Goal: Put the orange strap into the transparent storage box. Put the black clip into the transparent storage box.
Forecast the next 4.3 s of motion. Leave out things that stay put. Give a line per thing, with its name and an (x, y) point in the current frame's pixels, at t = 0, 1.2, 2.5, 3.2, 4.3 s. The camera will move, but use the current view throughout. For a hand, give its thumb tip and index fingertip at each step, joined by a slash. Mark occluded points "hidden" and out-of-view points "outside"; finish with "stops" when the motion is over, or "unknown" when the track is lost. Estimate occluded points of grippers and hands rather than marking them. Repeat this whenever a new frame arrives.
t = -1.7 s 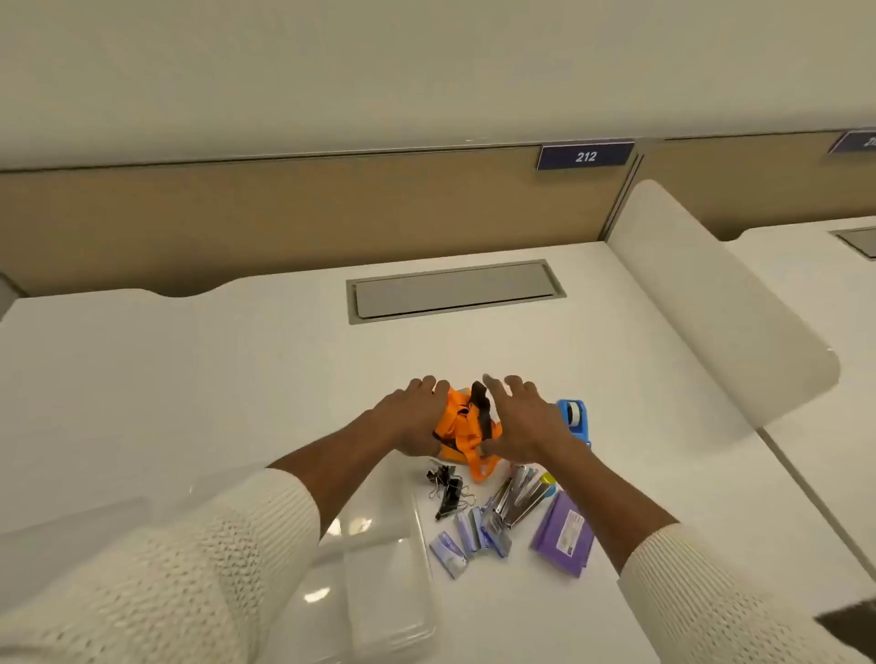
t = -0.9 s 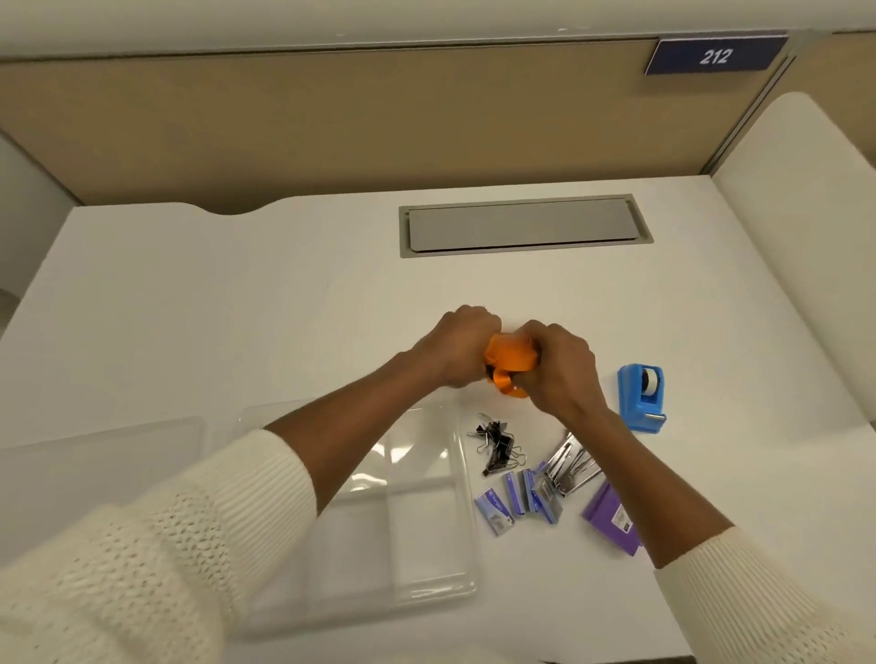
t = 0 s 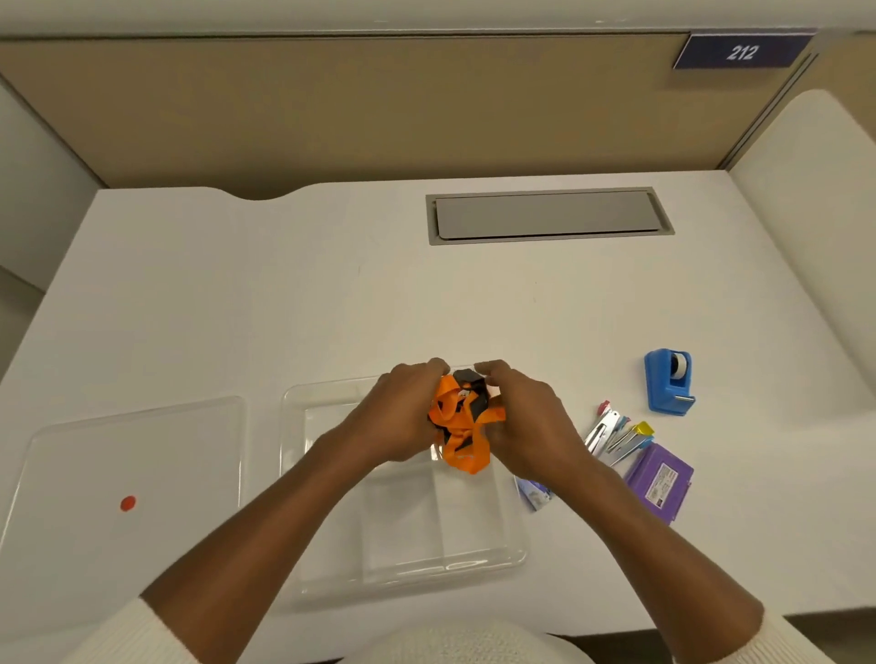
orange strap: (464, 420) (476, 420) (476, 437) (467, 412) (467, 412)
bunch of black binder clips: (528, 426) (528, 426) (528, 426) (536, 415) (554, 409)
left hand: (440, 424)/(447, 383) (449, 426)/(457, 408) (494, 389)/(481, 387) (526, 412)/(538, 392) (537, 407)/(543, 397)
right hand: (493, 417)/(470, 366) (499, 411)/(493, 382) (539, 415)/(549, 395) (528, 429)/(544, 395) (574, 400)/(575, 392)

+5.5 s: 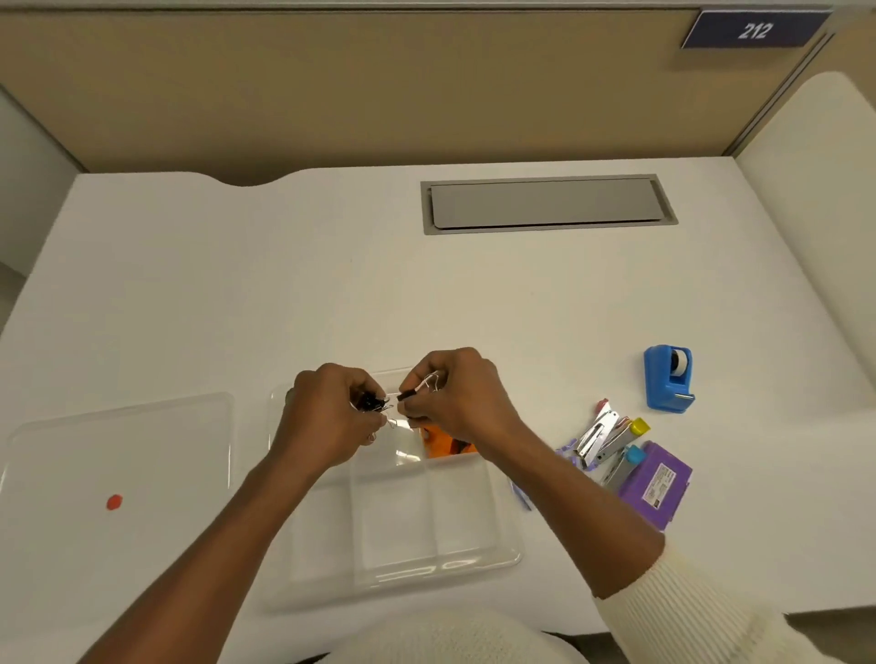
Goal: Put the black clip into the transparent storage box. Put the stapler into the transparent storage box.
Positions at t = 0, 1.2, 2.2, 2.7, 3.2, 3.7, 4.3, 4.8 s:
bunch of black binder clips: (387, 400) (383, 424) stops
pink and purple metal staplers: (594, 434) (594, 434) (598, 439) (579, 424) (556, 406) (529, 384) (472, 496) (478, 522)
yellow and blue metal staplers: (623, 452) (643, 443) (639, 433) (648, 429) (645, 426) (631, 422) (492, 520) (498, 516)
left hand: (383, 417)/(384, 405) (556, 410)/(537, 396) (622, 411)/(608, 389) (610, 412)/(602, 388) (601, 405)/(597, 386) (554, 390)/(531, 348) (477, 507)/(465, 470) (469, 494)/(459, 474)
right hand: (410, 409)/(413, 396) (607, 448)/(622, 434) (615, 427)/(635, 399) (622, 408)/(635, 409) (629, 410)/(630, 403) (623, 394)/(625, 398) (495, 472)/(498, 471) (493, 475)/(489, 473)

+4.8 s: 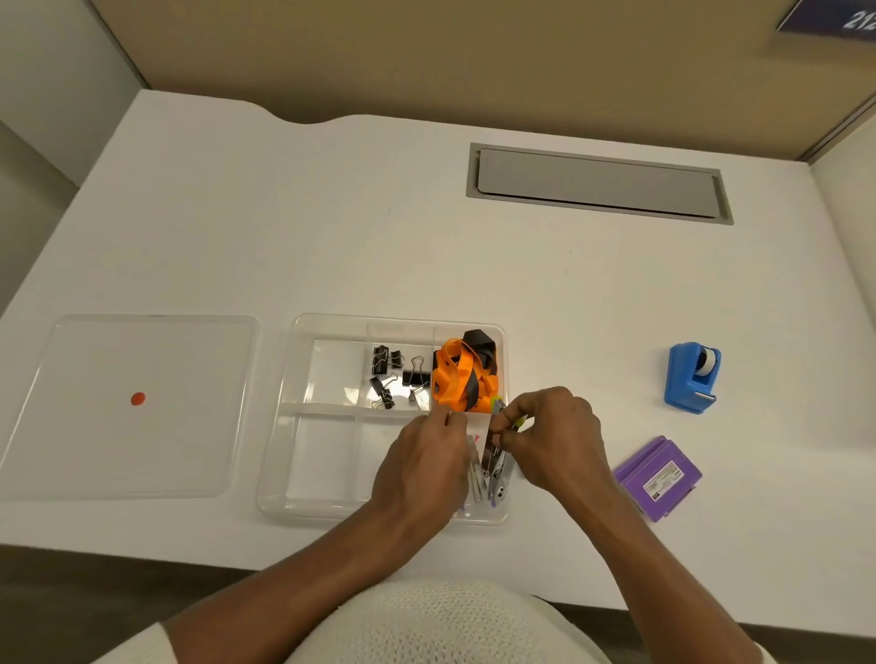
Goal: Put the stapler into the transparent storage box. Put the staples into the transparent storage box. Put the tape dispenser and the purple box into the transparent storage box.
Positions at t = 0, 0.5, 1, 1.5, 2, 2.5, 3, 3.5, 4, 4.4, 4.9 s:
yellow and blue metal staplers: (500, 453) (469, 460) (448, 456) stops
small blue staple boxes: (549, 452) (549, 452) (549, 452) (549, 452) (549, 452) (568, 436) (578, 422) (393, 443) (392, 461) hidden hidden
left hand: (469, 449)/(463, 429) (368, 452)/(386, 427) (365, 444)/(377, 419) (367, 441)/(377, 420) (446, 428)/(451, 415) (535, 476)/(526, 438) (542, 459)/(544, 423) (370, 500)/(375, 436) (349, 541)/(369, 466) (487, 449)/(484, 419) (674, 410)/(671, 365)
right hand: (497, 433)/(494, 431) (469, 436)/(467, 428) (449, 474)/(449, 419) (450, 470)/(463, 431) (555, 428)/(562, 425) (549, 439)/(575, 412) (563, 424)/(585, 406) (381, 448)/(405, 422) (373, 470)/(398, 433) (525, 452)/(546, 428) (622, 495)/(669, 429)

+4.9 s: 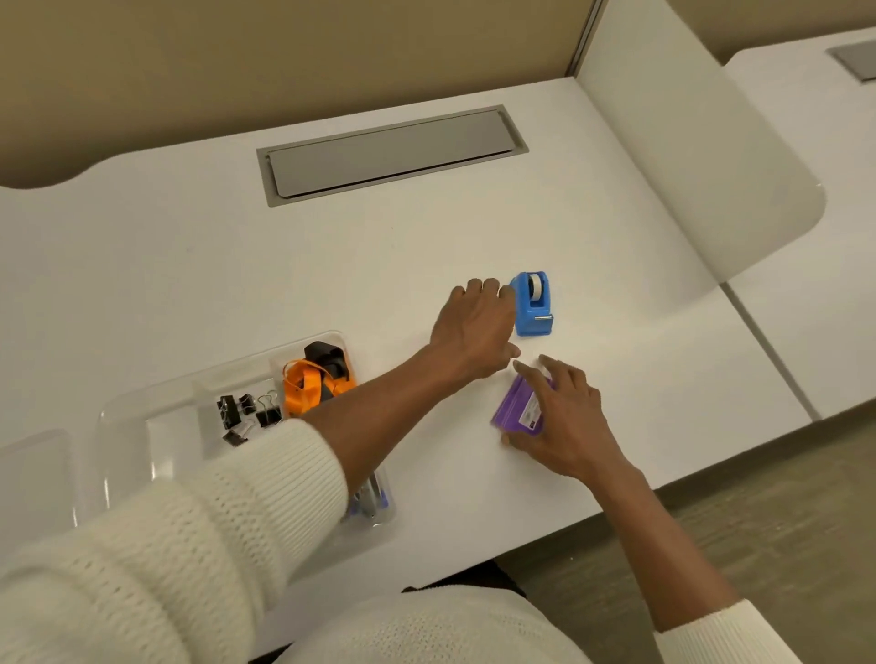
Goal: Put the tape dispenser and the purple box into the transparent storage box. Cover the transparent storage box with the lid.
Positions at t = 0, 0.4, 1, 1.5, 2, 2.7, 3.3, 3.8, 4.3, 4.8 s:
blue tape dispenser: (532, 303) (536, 303) (507, 289) (182, 451) (161, 564) (188, 552) stops
purple box: (521, 408) (519, 408) (515, 399) (339, 368) (158, 443) (157, 446) (168, 426) (198, 447) (181, 455) (192, 432)
clear lid with red dot: (30, 493) (30, 493) (30, 493) (30, 493) (30, 493) (30, 493) (30, 493) (30, 493) (30, 493) outside
left hand: (515, 344)/(500, 303) (540, 345)/(529, 274) (506, 323)/(497, 263) (202, 492)/(159, 407) (155, 620)/(138, 519) (139, 579)/(150, 525) (115, 557)/(93, 546) (119, 555)/(97, 553) (116, 551)/(94, 559) outside
right hand: (501, 438)/(521, 361) (510, 444)/(511, 373) (494, 436)/(500, 368) (307, 422)/(302, 345) (126, 503)/(84, 432) (118, 505)/(101, 434) (164, 477)/(114, 423) (173, 467)/(125, 426) (132, 452)/(118, 425) outside/(7, 479)

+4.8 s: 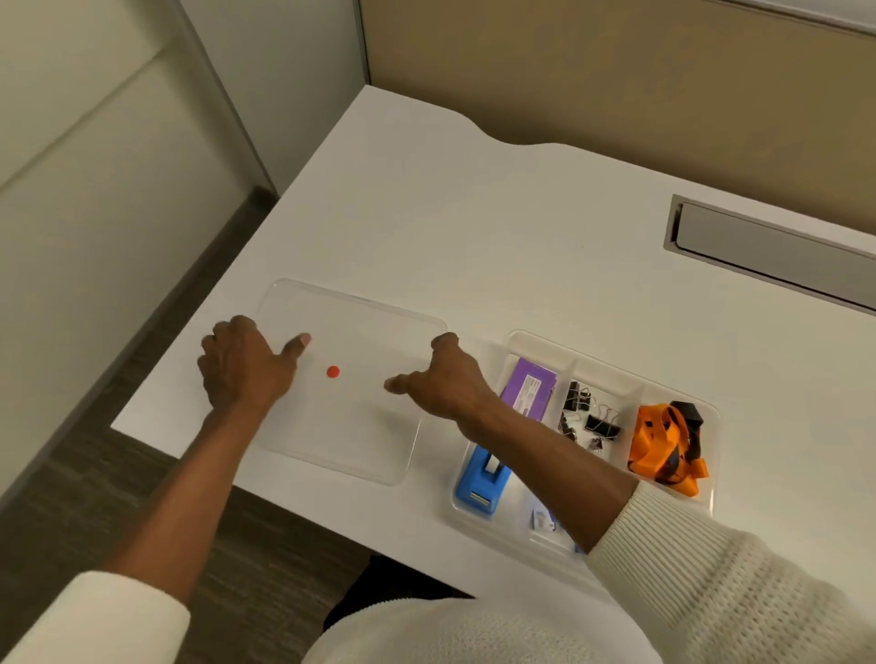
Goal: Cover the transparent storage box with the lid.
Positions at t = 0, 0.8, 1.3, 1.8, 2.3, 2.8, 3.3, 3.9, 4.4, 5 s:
clear lid with red dot: (333, 372) (320, 359) (506, 371) (581, 442) (570, 449) stops
left hand: (308, 340)/(250, 337) (309, 331)/(226, 324) (478, 361)/(407, 325) (561, 433)/(505, 373) (556, 441)/(495, 371) (549, 418)/(491, 372) (559, 427)/(532, 342) (565, 439)/(535, 343) (561, 435)/(536, 355) (560, 457)/(533, 378)
right hand: (386, 380)/(437, 345) (387, 328)/(436, 328) (612, 372)/(643, 354) (701, 473)/(714, 462) (681, 496)/(709, 469) (683, 498)/(708, 459) (667, 489)/(717, 450) (642, 447)/(707, 406) (637, 449)/(701, 406) (637, 448)/(697, 405)

